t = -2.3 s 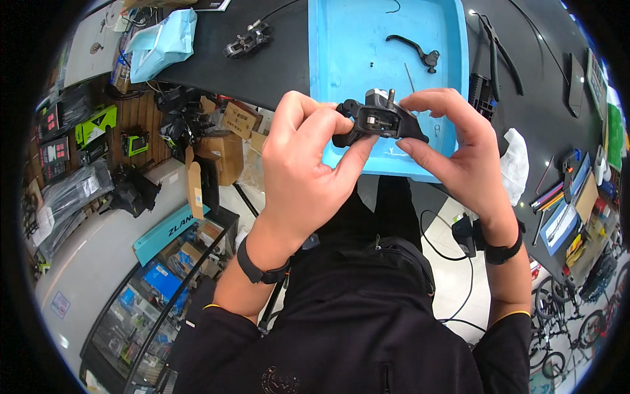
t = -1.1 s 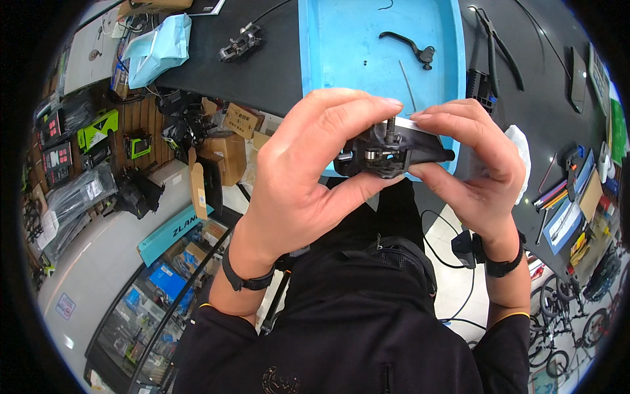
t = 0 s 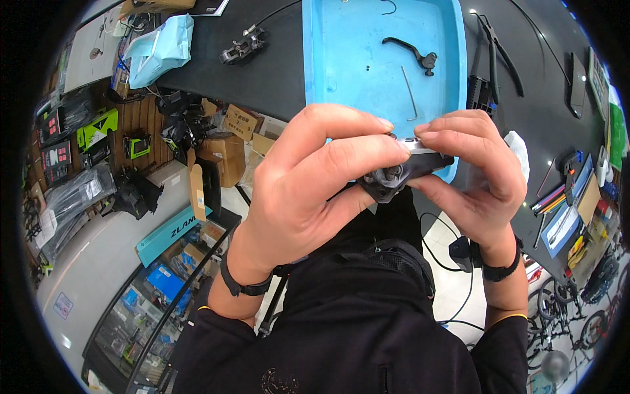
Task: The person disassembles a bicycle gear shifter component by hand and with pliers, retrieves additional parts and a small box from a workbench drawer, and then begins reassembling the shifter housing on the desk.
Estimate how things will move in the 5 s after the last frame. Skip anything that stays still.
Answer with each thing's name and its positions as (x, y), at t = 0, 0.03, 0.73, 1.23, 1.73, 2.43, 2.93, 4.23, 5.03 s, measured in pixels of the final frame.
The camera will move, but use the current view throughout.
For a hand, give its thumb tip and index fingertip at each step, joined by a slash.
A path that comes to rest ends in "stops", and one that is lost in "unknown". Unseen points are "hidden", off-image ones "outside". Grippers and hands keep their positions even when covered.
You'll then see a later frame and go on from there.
black and silver shifter housing: (399, 169) (398, 169) (405, 173) (403, 183) (388, 175) (389, 191) (392, 203) (357, 154) (339, 143)
small dark pivot pin: hidden hidden hidden hidden (399, 171) (412, 175) (416, 179) (417, 100) (396, 104)
left hand: (385, 194)/(391, 149) (385, 194)/(391, 150) (379, 186)/(395, 159) (378, 189)/(393, 154) (376, 198)/(370, 121) (375, 216)/(389, 148) (391, 227)/(400, 157) (358, 180)/(349, 114) (351, 162)/(328, 106)
right hand: (409, 178)/(426, 134) (410, 176)/(427, 135) (416, 179)/(433, 141) (417, 180)/(435, 150) (413, 195)/(422, 145) (422, 190)/(415, 156) (416, 181)/(418, 171) (427, 106)/(428, 100) (402, 154)/(403, 122)

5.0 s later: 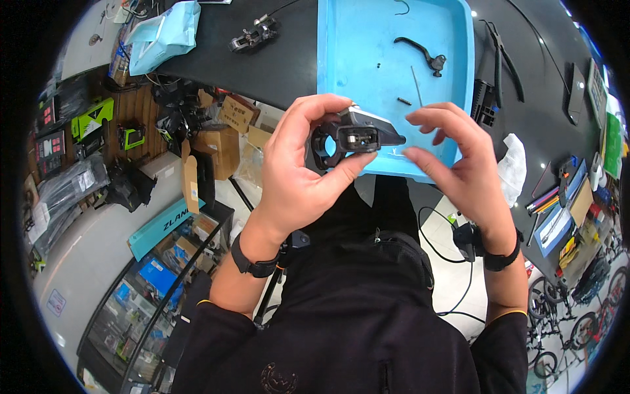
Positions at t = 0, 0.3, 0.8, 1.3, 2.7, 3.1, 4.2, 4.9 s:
black and silver shifter housing: (352, 138) (373, 180) (387, 280) (400, 360) (417, 352) (409, 362) (365, 367) (390, 353)
left hand: (363, 156)/(343, 101) (374, 202)/(364, 137) (391, 289)/(398, 286) (413, 341)/outside (399, 350)/outside (400, 354)/outside (385, 338)/outside (401, 320)/outside
right hand: (411, 151)/(414, 120) (409, 186)/(415, 136) (431, 252)/(449, 215) unknown

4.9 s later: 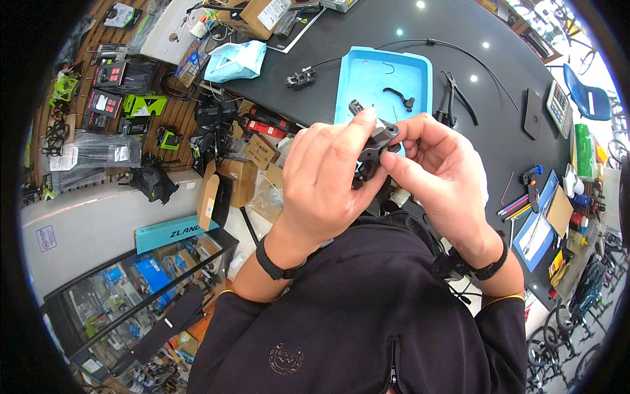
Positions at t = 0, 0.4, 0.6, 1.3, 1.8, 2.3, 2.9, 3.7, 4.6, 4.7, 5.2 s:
black and silver shifter housing: (375, 144) (374, 145) (374, 146) (380, 142) (376, 143) (353, 144) (348, 140) (357, 145) (351, 167) (350, 172) (345, 188)
left hand: (380, 152)/(368, 110) (376, 151)/(368, 113) (377, 153)/(371, 113) (379, 147)/(375, 109) (373, 151)/(368, 109) (369, 161)/(341, 103) (371, 157)/(338, 99) (366, 184)/(329, 106) (367, 203)/(327, 122) (366, 204)/(332, 128) (362, 211)/(329, 143)
right hand: (385, 163)/(386, 144) (385, 156)/(390, 145) (394, 145)/(396, 141) (393, 148)/(394, 140) (387, 147)/(390, 144) (396, 142)/(388, 134) (384, 169)/(380, 139) (408, 154)/(410, 112) (388, 175)/(383, 131) (388, 173)/(381, 133) (382, 181)/(368, 138)

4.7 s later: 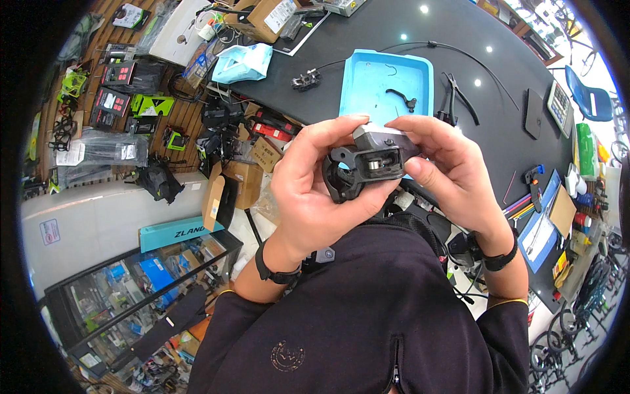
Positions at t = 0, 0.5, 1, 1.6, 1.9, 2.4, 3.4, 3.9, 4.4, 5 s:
black and silver shifter housing: (370, 160) (366, 174) (371, 180) (374, 172) (373, 174) (373, 178) (375, 175) (367, 169) (353, 171) (390, 172)
left hand: (385, 190)/(358, 117) (381, 196)/(356, 130) (382, 198)/(359, 139) (381, 192)/(360, 132) (379, 187)/(371, 126) (379, 188)/(374, 133) (383, 186)/(388, 139) (384, 201)/(377, 134) (379, 197)/(363, 127) (411, 171)/(410, 139)
right hand: (404, 162)/(397, 126) (398, 169)/(385, 130) (411, 162)/(410, 128) (402, 196)/(408, 172) (415, 188)/(414, 176) (415, 181)/(419, 173) (405, 178)/(396, 152) (418, 170)/(409, 143) (384, 194)/(373, 163) (517, 181)/(513, 194)

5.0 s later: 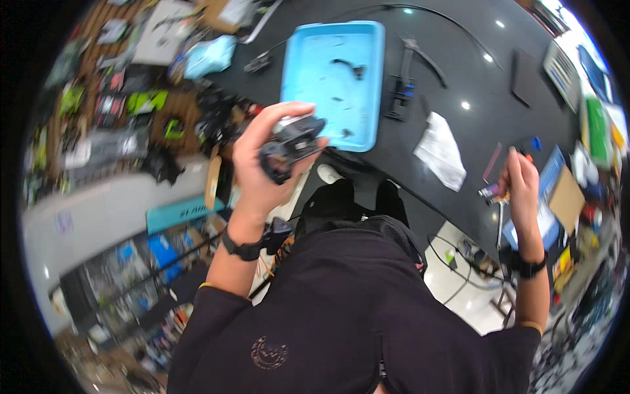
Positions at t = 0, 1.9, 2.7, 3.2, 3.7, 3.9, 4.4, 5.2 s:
black and silver shifter housing: (291, 146) outside outside outside outside (215, 392) (208, 384) (204, 377)
left hand: (325, 142)/(309, 108) outside outside outside (217, 391)/(214, 393) (213, 388)/(211, 390) (208, 380)/(208, 383) (203, 373)/(203, 375)
right hand: (508, 157)/(503, 174) (284, 328)/(293, 324) (282, 360)/(282, 358) (251, 362)/(251, 359) (223, 362)/(222, 358) (221, 356)/(217, 355) (233, 349)/(229, 341) (224, 346)/(223, 341)

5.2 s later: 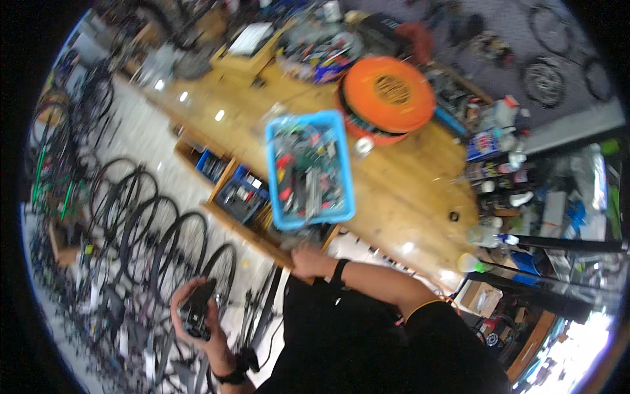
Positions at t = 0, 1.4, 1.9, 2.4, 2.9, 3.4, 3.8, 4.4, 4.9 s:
black and silver shifter housing: (197, 310) (241, 242) (198, 258) (187, 182) (201, 133) (200, 130) (196, 133) (198, 130) (214, 121)
pliers with yellow and black handles: hidden hidden hidden hidden (317, 62) (317, 62) (317, 62) (325, 57) (309, 51)
left hand: (211, 297)/(188, 285) (271, 232)/(251, 206) (224, 242)/(198, 219) (205, 176)/(193, 156) (217, 132)/(211, 114) (214, 128)/(209, 114) (209, 132)/(204, 118) (213, 130)/(207, 114) (237, 123)/(231, 98)
right hand: (295, 269)/(299, 256) (372, 246)/(382, 231) (377, 244)/(386, 230) (386, 257)/(395, 238) (377, 192)/(390, 196) (313, 71)/(320, 75) (336, 83)/(340, 84) (339, 56)/(348, 58) (344, 46)/(345, 57)

